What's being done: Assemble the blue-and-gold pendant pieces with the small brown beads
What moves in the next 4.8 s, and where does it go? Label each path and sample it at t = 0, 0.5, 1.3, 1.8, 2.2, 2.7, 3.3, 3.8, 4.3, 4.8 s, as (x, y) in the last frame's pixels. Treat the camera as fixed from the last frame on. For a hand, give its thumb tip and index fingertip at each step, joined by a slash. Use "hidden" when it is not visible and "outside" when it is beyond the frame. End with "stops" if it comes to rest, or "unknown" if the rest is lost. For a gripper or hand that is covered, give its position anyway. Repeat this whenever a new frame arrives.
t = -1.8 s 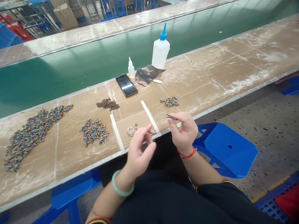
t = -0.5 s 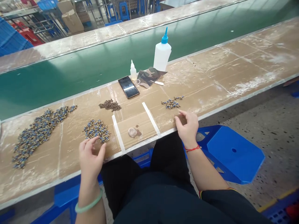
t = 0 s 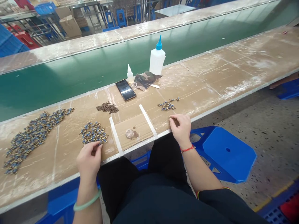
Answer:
blue-and-gold pendant piece: hidden hidden (99, 142) (140, 148) (147, 136) (150, 127) (151, 116) (155, 120) stops
left hand: (101, 144)/(100, 143) (92, 143)/(91, 142) (97, 143)/(97, 143) (137, 150)/(140, 151) unknown
right hand: (172, 119)/(170, 118) (178, 118)/(177, 118) (176, 117)/(174, 119) (138, 151)/(136, 149) (147, 134)/(144, 133) (150, 126)/(148, 126) (156, 115)/(153, 114) (158, 117)/(156, 118) stops

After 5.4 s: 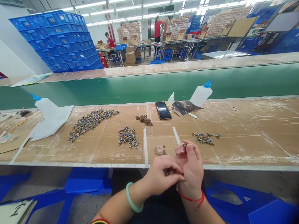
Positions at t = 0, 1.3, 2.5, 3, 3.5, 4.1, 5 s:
blue-and-gold pendant piece: (185, 146) (190, 144) (176, 148) (170, 150) (169, 150) (169, 151) (173, 157)
small brown bead: hidden hidden (148, 151) hidden hidden hidden (162, 160)
left hand: (193, 182)/(182, 179) (187, 177)/(188, 177) (145, 151)/(149, 157) (146, 160)/(148, 162) (149, 162)/(151, 166) (149, 162)/(152, 164) (163, 163)/(164, 162)
right hand: (189, 143)/(183, 144) (194, 141)/(188, 141) (175, 145)/(175, 144) (167, 149)/(168, 149) (167, 149)/(170, 150) (167, 150)/(169, 151) (176, 156)/(171, 157)

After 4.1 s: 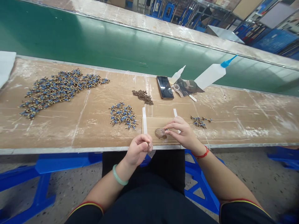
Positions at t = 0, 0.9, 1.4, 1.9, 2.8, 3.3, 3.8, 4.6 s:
blue-and-gold pendant piece: (164, 131) (184, 144) (189, 155) (193, 161) (203, 178) (198, 172) (202, 165) (200, 151)
small brown bead: hidden (172, 147) (181, 154) (186, 169) (188, 171) (190, 169) (192, 160) (197, 148)
left hand: (148, 144)/(147, 145) (174, 151)/(172, 148) (182, 161)/(179, 156) (185, 176)/(183, 169) (191, 177)/(190, 171) (192, 175)/(196, 169) (177, 166)/(190, 155) (188, 171)/(198, 144)
right hand: (163, 131)/(163, 131) (191, 144)/(181, 143) (194, 158)/(187, 154) unknown

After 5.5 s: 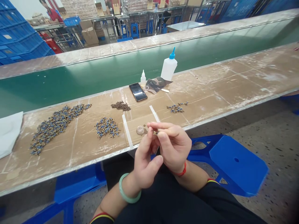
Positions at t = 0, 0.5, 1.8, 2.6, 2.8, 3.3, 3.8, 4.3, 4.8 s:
blue-and-gold pendant piece: (156, 133) (157, 133) (160, 140) (179, 110) hidden hidden hidden hidden hidden
blue-and-gold pendant piece: hidden hidden hidden hidden hidden (114, 138) (118, 139) (142, 141) (149, 145)
left hand: (157, 157)/(148, 131) (161, 160)/(151, 129) (164, 170)/(158, 134) (118, 142)/(117, 135) (107, 143)/(106, 137) (114, 139)/(114, 139) (118, 140)/(119, 141) (141, 144)/(140, 141) (147, 142)/(146, 151)
right hand: (160, 133)/(156, 137) (160, 133)/(157, 136) (162, 144)/(157, 150) (180, 112)/(179, 109) (184, 117)/(182, 114) (170, 126)/(168, 126) (162, 133)/(159, 133) (148, 140)/(146, 140) (148, 146)/(146, 144)

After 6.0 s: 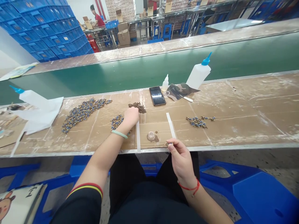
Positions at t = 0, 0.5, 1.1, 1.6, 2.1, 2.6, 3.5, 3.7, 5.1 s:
blue-and-gold pendant piece: (168, 144) (168, 143) (165, 139) (167, 133) (162, 132) (164, 134) (165, 130) (164, 135) (156, 148)
small brown bead: hidden hidden (145, 128) (141, 141) (145, 142) (147, 142) (145, 140) (151, 141) (152, 147)
left hand: (135, 114)/(137, 115) (136, 115)/(138, 118) (148, 128)/(143, 131) (142, 140)/(140, 143) (144, 141)/(144, 145) (147, 141)/(147, 145) (145, 139)/(147, 144) (150, 141)/(152, 145) (149, 148)/(151, 149)
right hand: (168, 144)/(166, 143) (168, 142)/(166, 141) (165, 138)/(162, 138) (167, 132)/(164, 130) (161, 131)/(161, 133) (163, 133)/(164, 135) (163, 130)/(163, 131) (163, 135)/(160, 137) (155, 150)/(154, 148)

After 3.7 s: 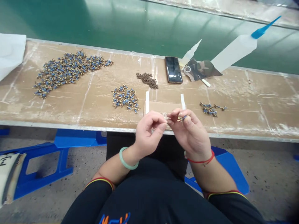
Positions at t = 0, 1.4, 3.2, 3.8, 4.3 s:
blue-and-gold pendant piece: (182, 118) (182, 133) (192, 118) hidden hidden
small brown bead: (167, 123) (175, 132) (189, 116) hidden hidden
left hand: (167, 123)/(165, 127) (170, 132)/(170, 133) unknown
right hand: (184, 118)/(174, 119) (184, 136)/(180, 133) (193, 118)/(193, 115) (209, 120)/(207, 118) (199, 124)/(196, 122)

